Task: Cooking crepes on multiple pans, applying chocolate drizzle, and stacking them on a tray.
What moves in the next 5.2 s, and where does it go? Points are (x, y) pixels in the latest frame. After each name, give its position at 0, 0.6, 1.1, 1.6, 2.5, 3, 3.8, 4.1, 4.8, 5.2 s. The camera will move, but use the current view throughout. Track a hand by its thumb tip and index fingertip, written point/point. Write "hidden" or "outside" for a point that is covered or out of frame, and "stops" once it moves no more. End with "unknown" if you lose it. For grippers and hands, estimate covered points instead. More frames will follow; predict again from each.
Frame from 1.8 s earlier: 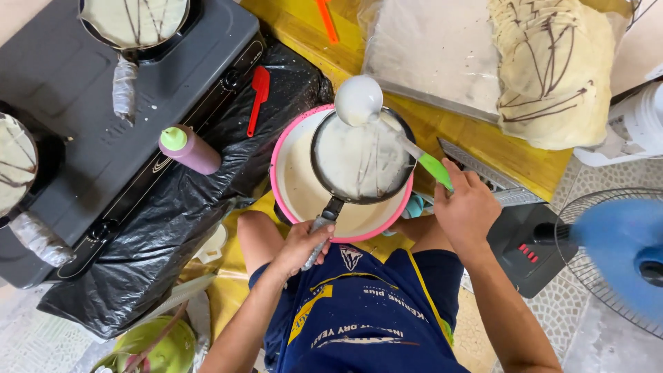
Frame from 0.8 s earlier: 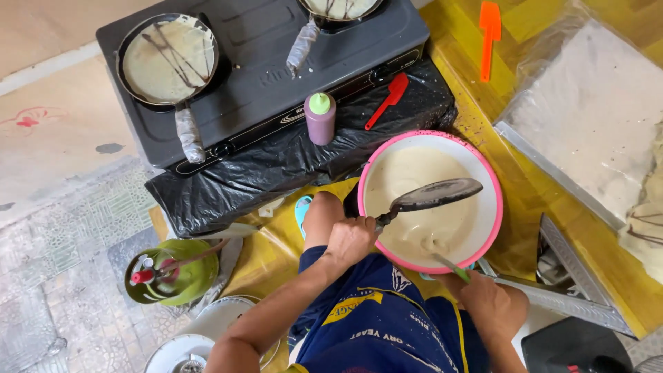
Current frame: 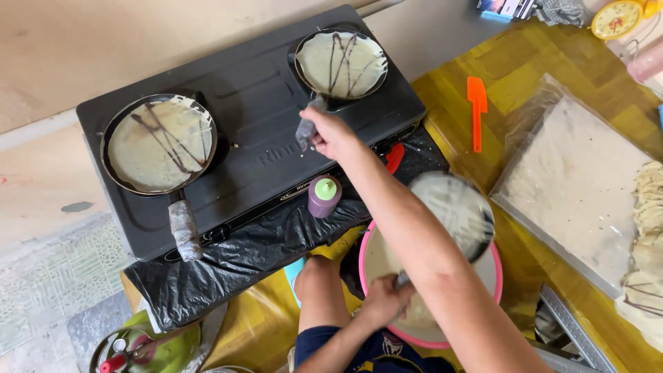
small black frying pan with wrapped handle: (453, 216) (337, 67) (334, 88) stops
small black frying pan with wrapped handle: (341, 65) (550, 125) outside outside (264, 198) (281, 257) (470, 303) (412, 250) (326, 245) (413, 272)
ladle with green handle: (469, 350) (478, 353) (478, 353) (478, 353) (478, 353) (478, 353) (478, 353) (478, 353) (478, 353) (474, 326)
purple squeeze bottle with green cap: (324, 196) (324, 196) (324, 196) (324, 196) (324, 196) (390, 226) outside (517, 306) (384, 242) (322, 212)
left hand: (415, 285)/(408, 298) (353, 120)/(357, 133) (336, 111)/(307, 127) (459, 252)/(446, 214) (329, 325)/(323, 315) (287, 356)/outside (422, 365)/outside (372, 336)/(362, 357) (322, 359)/outside (369, 334)/(354, 348)
right hand: (299, 114)/(309, 122) (558, 241)/(534, 210) (661, 363)/outside outside (348, 262)/(345, 277) (394, 223)/(407, 204) (508, 372)/(539, 351) (503, 291)/(513, 264) (384, 276)/(396, 256) (485, 333)/(487, 335)

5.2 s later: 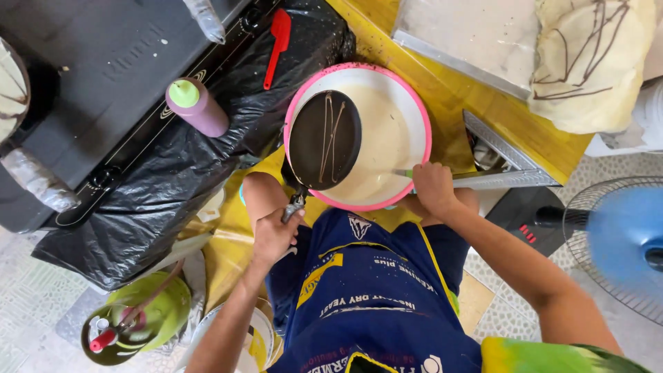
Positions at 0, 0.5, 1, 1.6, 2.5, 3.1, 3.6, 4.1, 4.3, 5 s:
small black frying pan with wrapped handle: (324, 140) (326, 128) (314, 110) (339, 119) (327, 73) (386, 125) (370, 115) (364, 133) (367, 135) (342, 124)
ladle with green handle: (406, 173) (434, 157) (432, 144) (418, 136) (402, 124) (415, 121) (445, 110) (405, 178) (403, 186) (405, 200)
left hand: (304, 213)/(295, 230) (294, 193)/(274, 190) (291, 179)/(275, 191) (315, 176)/(313, 193) (332, 159)/(340, 175) (350, 185)/(345, 201) (336, 187)/(333, 201) (302, 183)/(291, 191) (302, 187)/(296, 194) (333, 182)/(338, 205)
right hand: (422, 177)/(424, 178) (475, 173)/(477, 165) (475, 168)/(473, 150) (459, 163)/(462, 144) (458, 163)/(449, 143) (444, 160)/(450, 140) (473, 158)/(480, 142) (436, 194)/(433, 190) (423, 206)/(423, 200) (357, 193)/(359, 188)

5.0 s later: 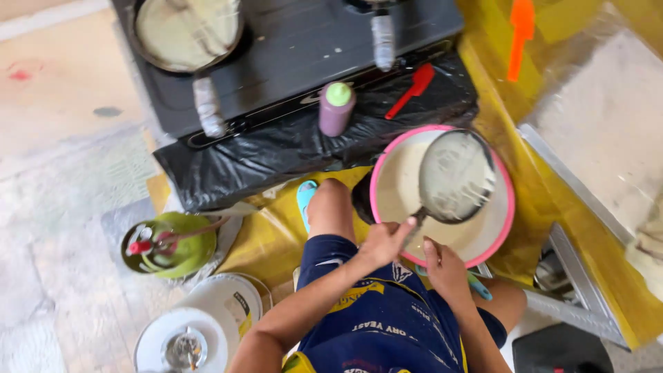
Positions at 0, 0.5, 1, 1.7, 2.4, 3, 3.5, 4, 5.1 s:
small black frying pan with wrapped handle: (457, 176) (475, 164) (481, 169) (367, 22) (207, 51) (209, 46) stops
small black frying pan with wrapped handle: (187, 27) (187, 27) (187, 27) (188, 28) (57, 130) hidden hidden hidden outside
green gas cylinder: (171, 246) (171, 246) (162, 240) (150, 246) (150, 246) (150, 246) (158, 246) (159, 246) hidden
crepe with chocolate drizzle: (187, 27) (187, 27) (187, 27) (182, 26) (37, 129) hidden hidden hidden hidden
left hand: (416, 220)/(405, 242) (200, 224)/(212, 232) (151, 237)/(121, 263) (205, 84)/(210, 104) (82, 204)/(115, 213) (126, 191)/(121, 190) (144, 248)/(138, 256) (146, 247)/(118, 266) (366, 220)/(350, 188)
right hand: (424, 241)/(424, 238) (458, 226)/(445, 218) (464, 242)/(457, 228) (392, 148)/(373, 132) (212, 98)/(212, 95) (247, 133)/(220, 131) unknown

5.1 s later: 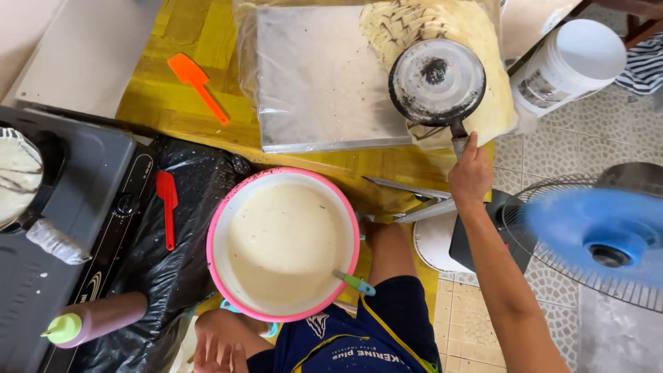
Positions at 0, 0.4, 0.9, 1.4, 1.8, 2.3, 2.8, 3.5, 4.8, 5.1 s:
small black frying pan with wrapped handle: (437, 82) (434, 73) (297, 74) outside (443, 2) outside (97, 255) (186, 311) outside (134, 338)
ladle with green handle: (352, 281) (352, 281) (352, 281) (352, 281) (352, 281) (352, 281) (352, 281) (352, 281) (352, 281) (366, 280)
purple squeeze bottle with green cap: (99, 317) (99, 317) (99, 317) hidden hidden hidden hidden (245, 283) (105, 300) (107, 301)
left hand: (239, 345)/(202, 336) (239, 333)/(215, 330) (373, 190)/(353, 175) (409, 88)/(387, 66) (408, 90)/(400, 64) (413, 70)/(400, 64) (202, 359)/(208, 363) outside outside outside
right hand: (469, 160)/(477, 133) (479, 148)/(482, 116) (372, 159)/(347, 195) (434, 78)/(443, 68) (436, 84)/(438, 75) (470, 88)/(471, 67) (275, 241)/(247, 226) (225, 299)/(229, 249) (113, 317)/(110, 276) (325, 275)/(321, 258)

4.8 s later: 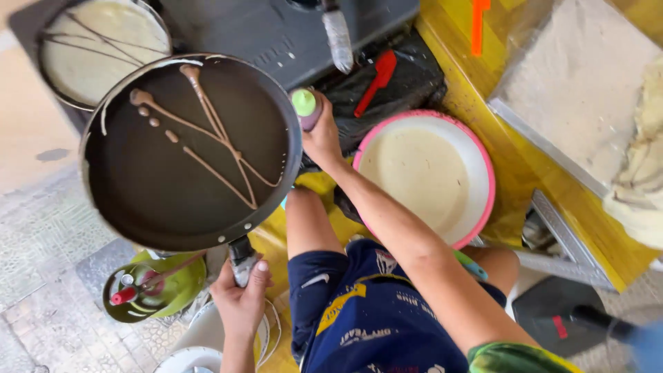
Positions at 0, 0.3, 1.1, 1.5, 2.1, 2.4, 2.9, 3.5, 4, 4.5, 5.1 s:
small black frying pan with wrapped handle: (192, 152) (321, 156) (411, 160) (423, 151) (411, 132) (457, 164) (467, 178) (457, 166) (475, 184) (450, 175) (416, 169)
ladle with green handle: (468, 263) (471, 266) (508, 221) (495, 191) (495, 184) (486, 188) (525, 193) (496, 208) (475, 233) (454, 249) (468, 258)
left hand: (263, 262)/(261, 261) (323, 258)/(317, 260) (366, 209)/(343, 207) (392, 202)/(381, 214) (402, 211)/(403, 222) (426, 202)/(416, 220) (423, 237)/(410, 244) (421, 223)/(409, 232) (388, 211)/(384, 211) (380, 211)/(374, 217) (398, 224)/(380, 229)
right hand: (297, 127)/(320, 94) (427, 234)/(431, 219) (552, 253)/(544, 234) (539, 234)/(529, 213) (541, 234)/(533, 214) (516, 240)/(523, 216) (538, 245)/(553, 224) (517, 254)/(533, 236) (501, 263)/(499, 254) (449, 255)/(462, 253) (357, 54)/(371, 45)

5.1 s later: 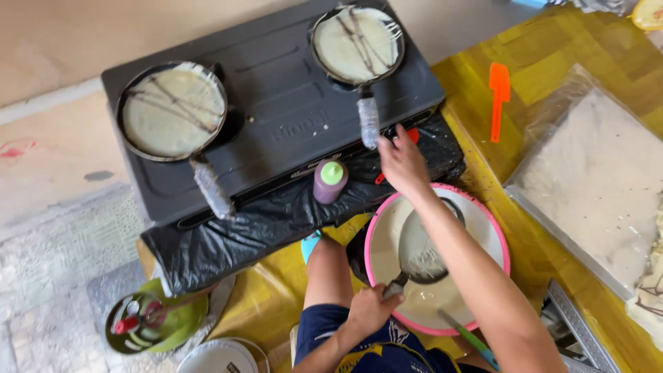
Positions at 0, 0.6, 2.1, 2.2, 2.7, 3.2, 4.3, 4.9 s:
small black frying pan with wrapped handle: (356, 45) (535, 61) (552, 180) (478, 165) (190, 217) (406, 264) (213, 195) (413, 246)
small black frying pan with wrapped handle: (427, 243) (360, 49) stops
purple squeeze bottle with green cap: (330, 180) (330, 180) (330, 180) (330, 180) (329, 180) (482, 334) (336, 186) (331, 184)
left hand: (404, 296)/(385, 298) (374, 105)/(375, 119) (535, 337)/(518, 284) (481, 324)/(474, 284) (258, 325)/(251, 336) (376, 332)/(364, 340) (266, 307)/(256, 317) (369, 315)/(351, 323)
right hand: (382, 139)/(395, 130) (547, 175)/(517, 160) (554, 310)/(503, 300) (495, 293)/(449, 294) (312, 201)/(343, 163) (440, 332)/(460, 290) (322, 202)/(348, 171) (471, 355)/(476, 344)

